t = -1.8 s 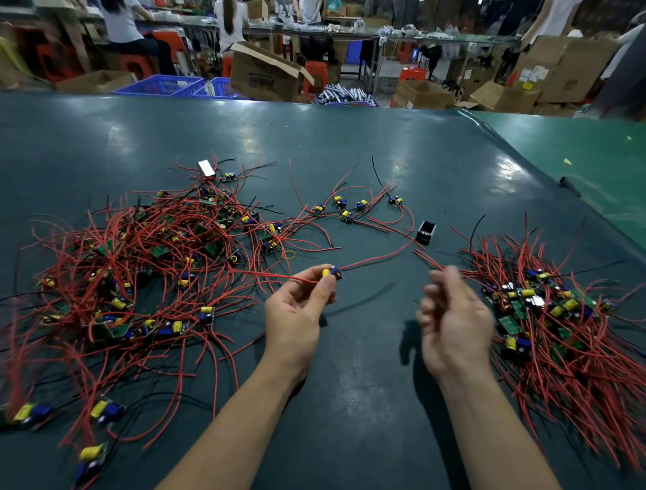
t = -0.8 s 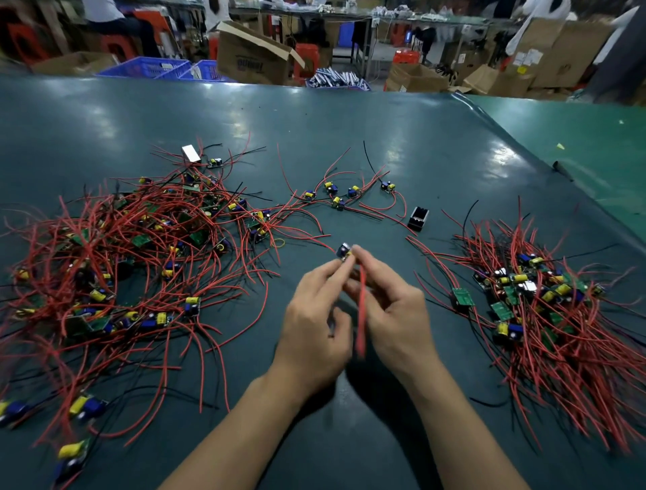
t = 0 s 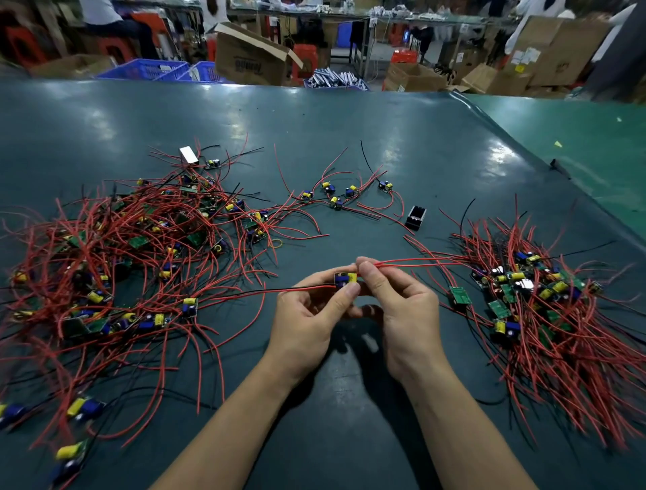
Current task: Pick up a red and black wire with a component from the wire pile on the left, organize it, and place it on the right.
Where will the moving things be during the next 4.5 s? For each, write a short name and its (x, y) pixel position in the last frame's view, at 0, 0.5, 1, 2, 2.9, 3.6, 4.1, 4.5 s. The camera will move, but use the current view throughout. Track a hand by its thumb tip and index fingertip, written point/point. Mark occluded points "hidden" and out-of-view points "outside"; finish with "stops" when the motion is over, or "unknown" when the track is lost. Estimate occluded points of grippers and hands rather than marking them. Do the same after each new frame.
red and black wire with small circuit board: (346, 279) (320, 264) (291, 250) hidden hidden hidden hidden hidden
red and black wire with small circuit board: hidden hidden hidden hidden hidden (227, 142) (369, 275) (338, 271)
left hand: (356, 287)/(357, 270) (326, 273)/(335, 265) (293, 256)/(305, 255) (322, 265)/(335, 295) (182, 217)/(170, 199) (208, 162)/(207, 144) (348, 288)/(345, 290) (345, 274)/(351, 276)
right hand: (362, 264)/(355, 265) (401, 251)/(392, 261) (414, 261)/(411, 271) (458, 257)/(443, 265) (370, 267)/(365, 280) (357, 268)/(352, 281) (377, 259)/(379, 254) (354, 271)/(354, 271)

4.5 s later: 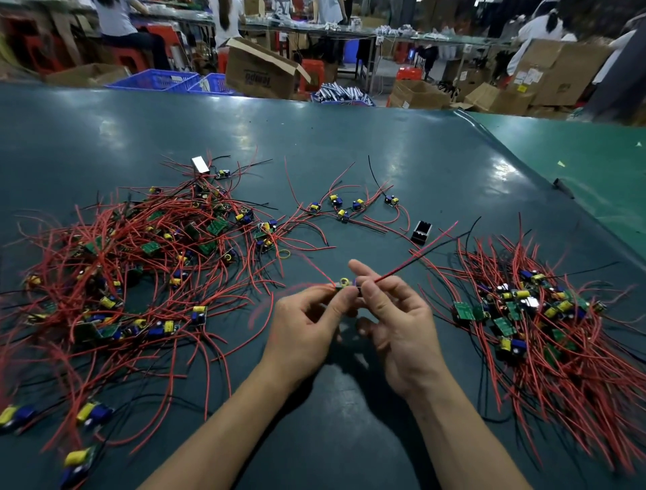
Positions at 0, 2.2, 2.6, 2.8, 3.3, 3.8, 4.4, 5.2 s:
red and black wire with small circuit board: (348, 287) (308, 267) (329, 272) (344, 275) (336, 284) (330, 276) (331, 280) (345, 295)
left hand: (354, 290)/(361, 292) (312, 276)/(312, 261) unknown
right hand: (364, 288)/(363, 287) (461, 275)/(461, 281) (332, 307)/(335, 263) (343, 295)/(346, 263) (356, 285)/(355, 279) (374, 273)/(345, 284) (402, 269)/(401, 282) (442, 276)/(436, 265)

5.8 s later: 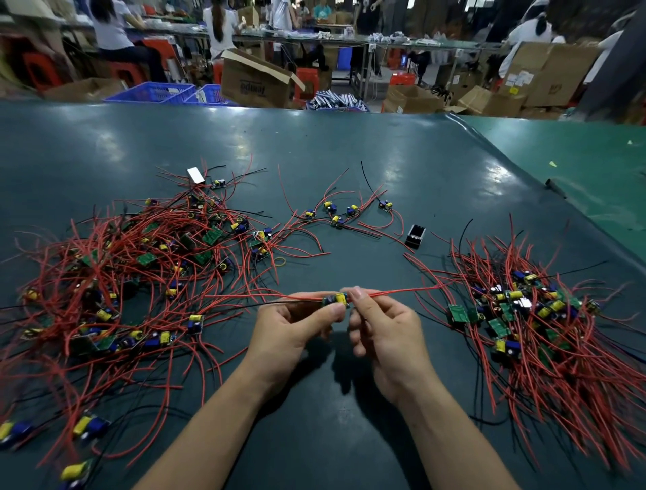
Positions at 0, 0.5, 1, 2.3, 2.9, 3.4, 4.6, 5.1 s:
red and black wire with small circuit board: (337, 300) (300, 272) (370, 296) hidden hidden hidden hidden hidden
red and black wire with small circuit board: (145, 260) (145, 260) (145, 260) hidden (165, 232) (334, 267) (339, 295) (339, 291)
left hand: (341, 308)/(341, 298) (301, 283)/(310, 279) (270, 265)/(303, 271) (157, 269)/(155, 260) (171, 226)/(156, 213) (334, 270)/(321, 248) (335, 296)/(326, 289) (338, 295)/(327, 295)
right hand: (352, 289)/(341, 296) (439, 272)/(423, 282) (354, 287)/(357, 322) (414, 278)/(400, 289) (406, 277)/(394, 291) (361, 284)/(339, 294) (365, 285)/(371, 298) (401, 272)/(407, 289)

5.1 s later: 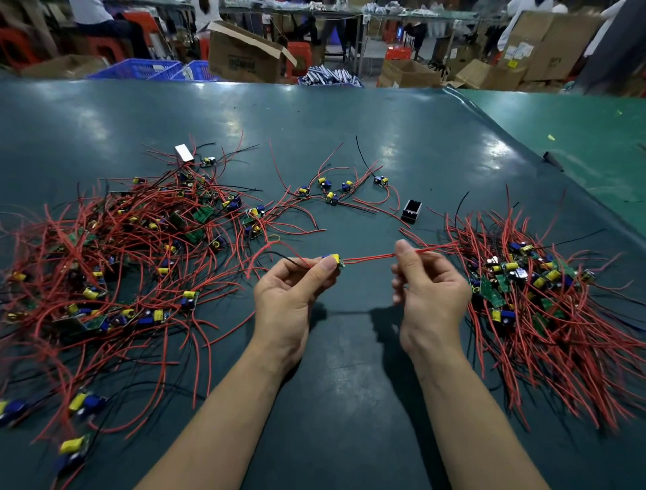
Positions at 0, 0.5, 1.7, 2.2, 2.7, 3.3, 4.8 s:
red and black wire with small circuit board: (334, 262) (345, 264) (336, 292) (334, 318) (344, 324) (334, 320) (351, 295)
left hand: (333, 266)/(322, 266) (346, 268)/(335, 269) (334, 271)/(351, 270) (350, 292)/(370, 312) (356, 301)/(373, 318) (353, 298)/(368, 316) (343, 275)/(357, 275)
right hand: (396, 243)/(403, 260) (445, 240)/(442, 264) (389, 245)/(368, 255) (345, 277)/(357, 283) (381, 256)/(383, 250) (376, 257)/(386, 259) (327, 295)/(330, 311)

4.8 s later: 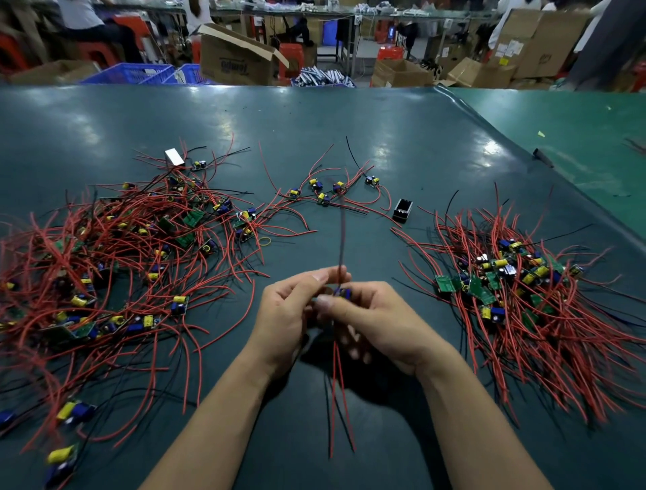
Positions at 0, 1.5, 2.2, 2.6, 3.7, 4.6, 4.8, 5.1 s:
red and black wire with small circuit board: (192, 217) hidden (186, 189) (306, 208) (334, 273) (342, 284) (316, 267) (336, 268)
left hand: (332, 276)/(347, 276) (201, 220)/(204, 230) (196, 187)/(160, 168) (304, 215)/(301, 193) (340, 284)/(342, 265) (344, 295)/(354, 278) (326, 280)/(322, 250) (325, 271)/(337, 261)
right hand: (316, 296)/(320, 312) (363, 266)/(356, 271) (360, 267)/(353, 275) (348, 267)/(344, 277) (362, 257)/(359, 250) (416, 245)/(415, 242) (443, 249)/(437, 249) (380, 245)/(360, 258)

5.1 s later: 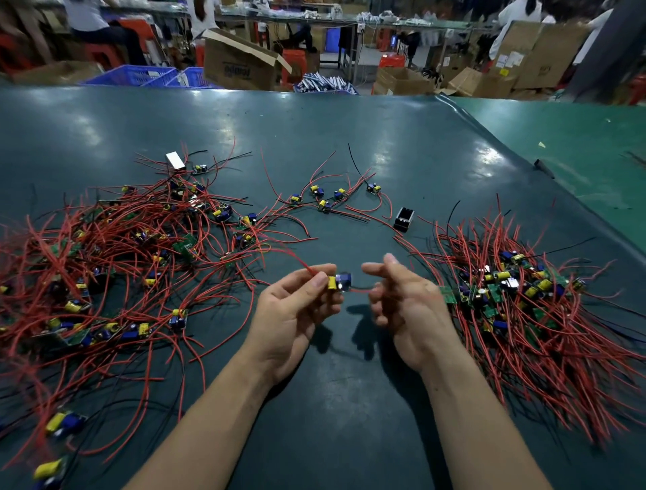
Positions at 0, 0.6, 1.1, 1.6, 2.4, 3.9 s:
red and black wire with small circuit board: (339, 282) (354, 304) (346, 325) (352, 334) (344, 302) hidden
left hand: (326, 282)/(339, 271) (351, 295)/(357, 292) (349, 321)/(366, 316) (355, 336)/(370, 332) (354, 303)/(356, 288) (286, 274)/(290, 278)
right hand: (382, 256)/(361, 268) (356, 270)/(350, 278) (372, 266)/(362, 260) (385, 266)/(382, 261) (386, 248)/(371, 261) (455, 274)/(452, 277)

